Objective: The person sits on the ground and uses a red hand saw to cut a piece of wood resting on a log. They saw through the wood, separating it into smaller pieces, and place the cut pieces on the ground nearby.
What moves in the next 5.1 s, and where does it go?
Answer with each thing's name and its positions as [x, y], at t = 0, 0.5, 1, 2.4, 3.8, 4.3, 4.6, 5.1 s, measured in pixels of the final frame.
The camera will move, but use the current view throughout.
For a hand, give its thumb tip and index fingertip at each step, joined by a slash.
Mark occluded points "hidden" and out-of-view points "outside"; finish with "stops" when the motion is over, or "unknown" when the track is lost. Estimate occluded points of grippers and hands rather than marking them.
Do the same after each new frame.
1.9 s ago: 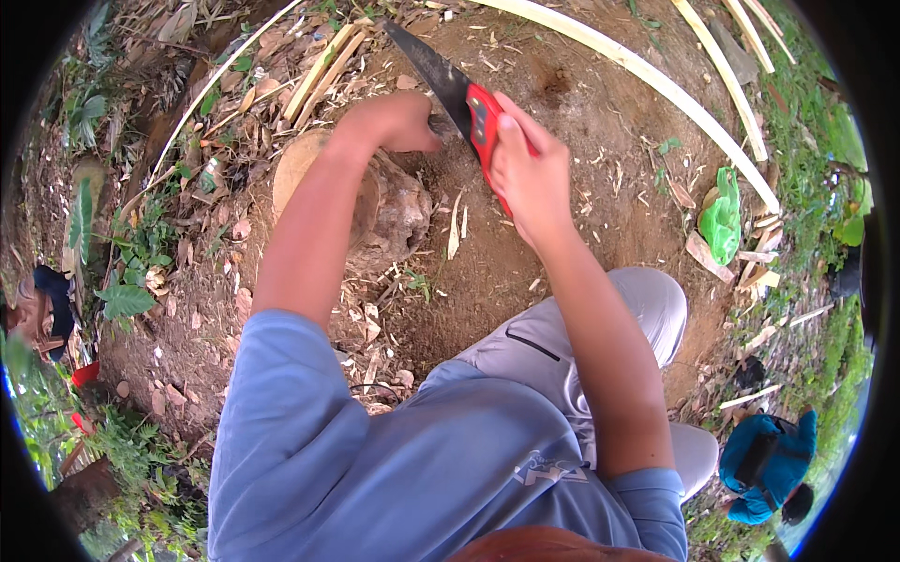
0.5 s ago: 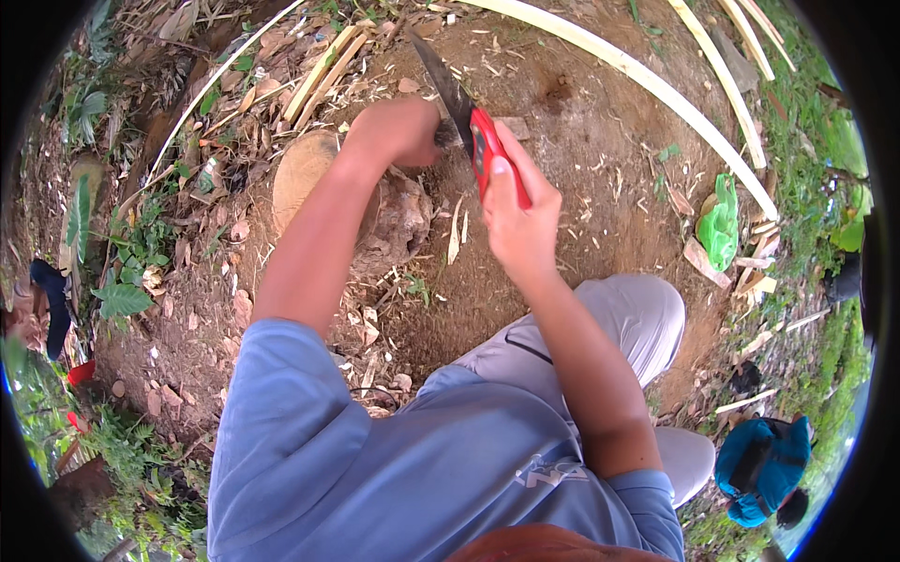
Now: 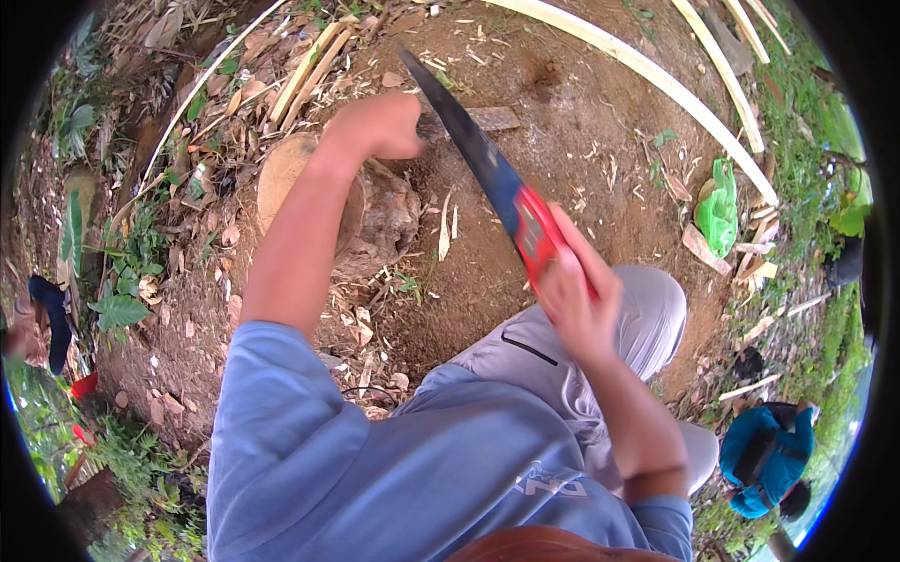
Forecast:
red-handled hand saw: [499, 183] [528, 234] [446, 93] [493, 169] [494, 171] [453, 97] [526, 231] [528, 242]
right hand: [563, 247]/[553, 208] [598, 325]/[588, 283] [496, 150]/[492, 123] [544, 235]/[536, 201] [546, 243]/[539, 205] [494, 131]/[490, 106] [587, 310]/[578, 268] [595, 339]/[589, 290]

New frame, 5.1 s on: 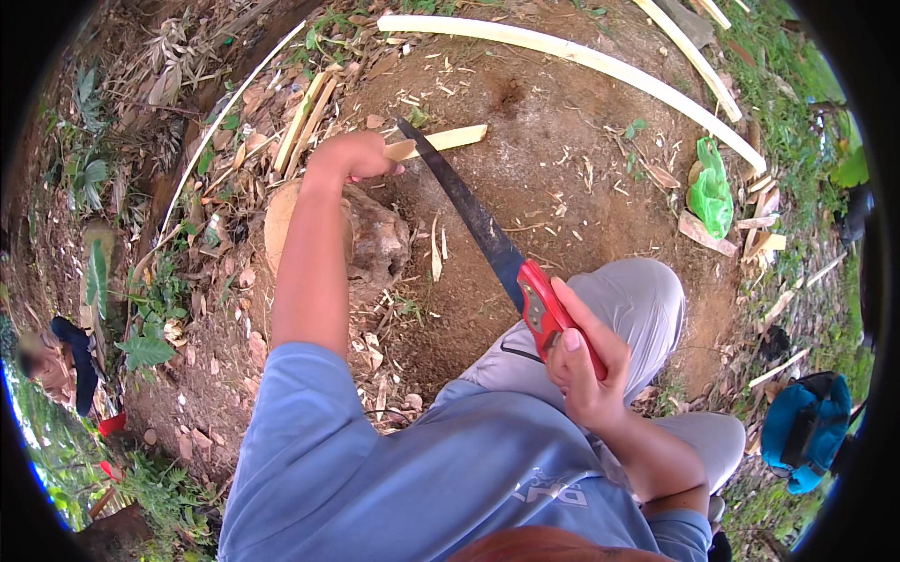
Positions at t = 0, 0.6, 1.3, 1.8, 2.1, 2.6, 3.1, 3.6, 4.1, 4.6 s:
red-handled hand saw: [496, 249] [420, 122] [417, 124] [509, 232] [415, 126] [514, 241] [437, 167] [431, 140] stops
right hand: [574, 332]/[564, 286] [460, 156]/[454, 136] [465, 163]/[457, 144] [575, 298]/[561, 260] [445, 145]/[440, 130] [589, 304]/[572, 267] [490, 218]/[482, 189] [488, 196]/[477, 173] [467, 176]/[459, 156] [477, 179]/[470, 159]

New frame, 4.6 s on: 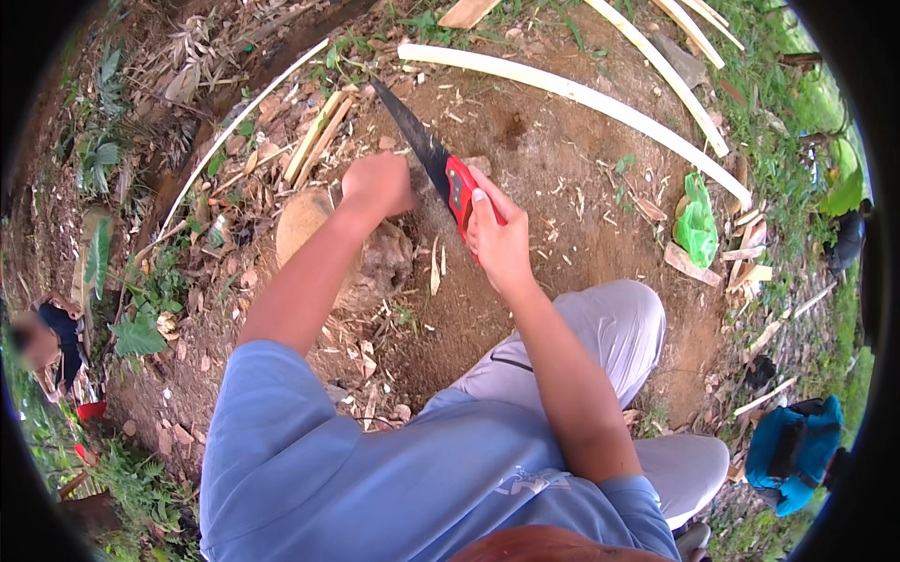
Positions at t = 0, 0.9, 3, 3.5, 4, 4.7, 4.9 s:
red-handled hand saw: [436, 163] [488, 245] [524, 247] [506, 250] [464, 237] [465, 216] [476, 220]
right hand: [478, 200]/[472, 182] [547, 292]/[536, 262] [615, 333]/[603, 300] [584, 321]/[574, 291] [537, 290]/[527, 258] [499, 259]/[498, 229] [512, 258]/[506, 230]

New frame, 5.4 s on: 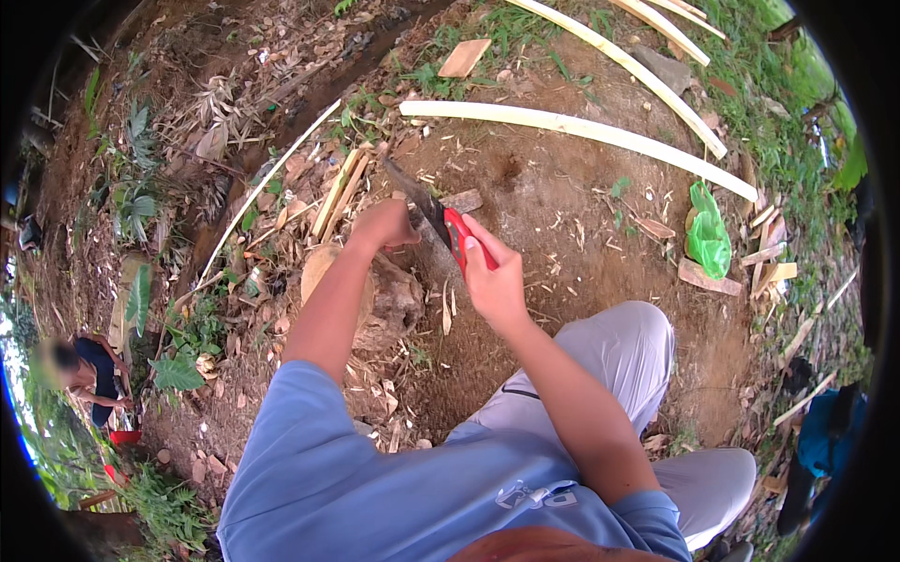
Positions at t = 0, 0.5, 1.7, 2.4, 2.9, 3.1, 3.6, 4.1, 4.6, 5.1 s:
red-handled hand saw: [436, 214] [499, 299] [456, 244] [459, 234] [527, 320] [607, 365] [571, 291] [419, 182] [418, 187] [433, 209]
left hand: [411, 241]/[393, 232] [412, 245]/[390, 224] [414, 236]/[396, 231] [420, 243]/[402, 238] [409, 230]/[395, 221] [415, 233]/[398, 225] [422, 226]/[399, 223] [395, 233]/[394, 228] stops
right hand: [465, 243]/[462, 223] [559, 357]/[552, 329] [495, 279]/[489, 259] [510, 295]/[509, 274] [597, 379]/[587, 351] [668, 457]/[669, 414] [631, 357]/[626, 317] [447, 201]/[445, 189] [443, 200]/[439, 192] [469, 220]/[465, 209]

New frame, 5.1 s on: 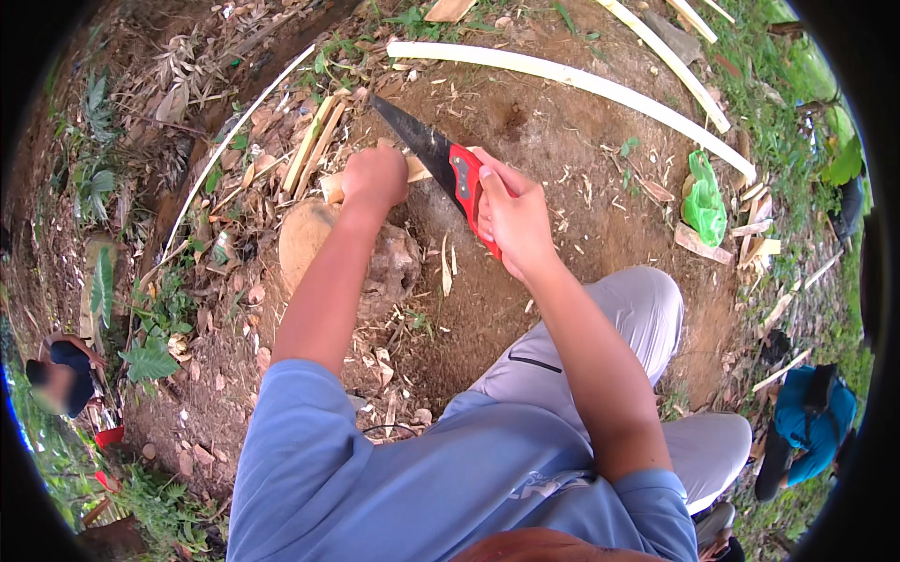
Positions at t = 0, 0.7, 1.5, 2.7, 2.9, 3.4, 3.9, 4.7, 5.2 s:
red-handled hand saw: [437, 157] [416, 159] [754, 270] [792, 377] [789, 382] [788, 362] [748, 275] [471, 204] [471, 204]
short split wood piece with bark: [413, 169] [416, 194] [436, 146] [792, 216] [790, 249] hidden hidden hidden hidden
sawn wood offcut: hidden [471, 163] [471, 163] [805, 232] [785, 267] hidden hidden hidden hidden
left hand: [389, 181]/[385, 174] [393, 202]/[392, 193] [443, 160]/[419, 147] [804, 208]/[799, 168] [775, 220]/[775, 195] [372, 197]/[351, 178] [361, 220]/[315, 192] [326, 215]/[283, 188] [314, 215]/[277, 189]
right hand: [482, 171]/[472, 158] [451, 165]/[442, 153] [788, 322]/[784, 298] [807, 410]/[807, 395] [805, 415]/[805, 400] [803, 397]/[806, 379] [777, 356]/[787, 310] [700, 413]/[715, 380] [696, 396]/[699, 375]

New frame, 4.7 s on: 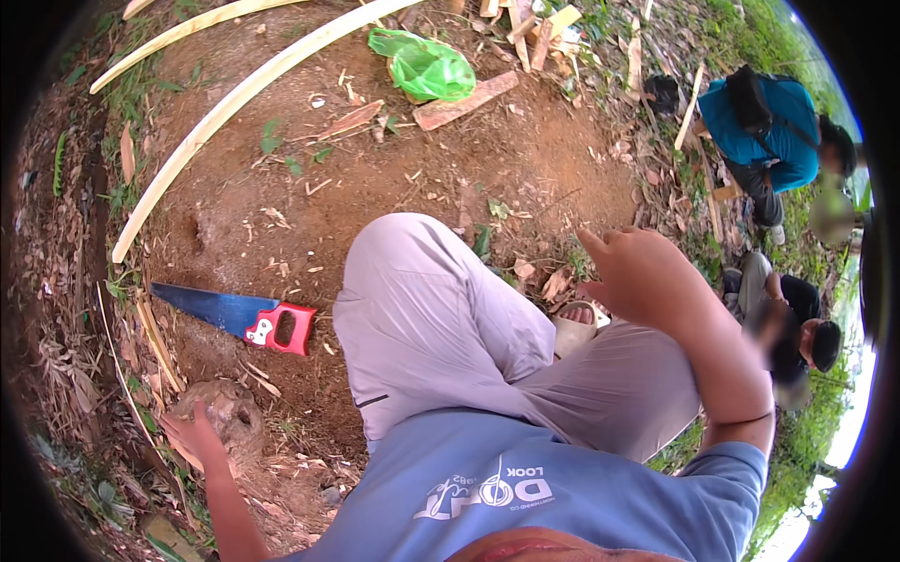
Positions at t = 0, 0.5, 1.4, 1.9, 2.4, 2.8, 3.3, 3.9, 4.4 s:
left hand: [190, 402]/[158, 412] [185, 409]/[157, 416] outside [317, 373]/[317, 372] unknown
right hand: [585, 298]/[579, 240] [592, 252]/[585, 219] [768, 345]/[757, 348] [793, 432]/[784, 442] unknown

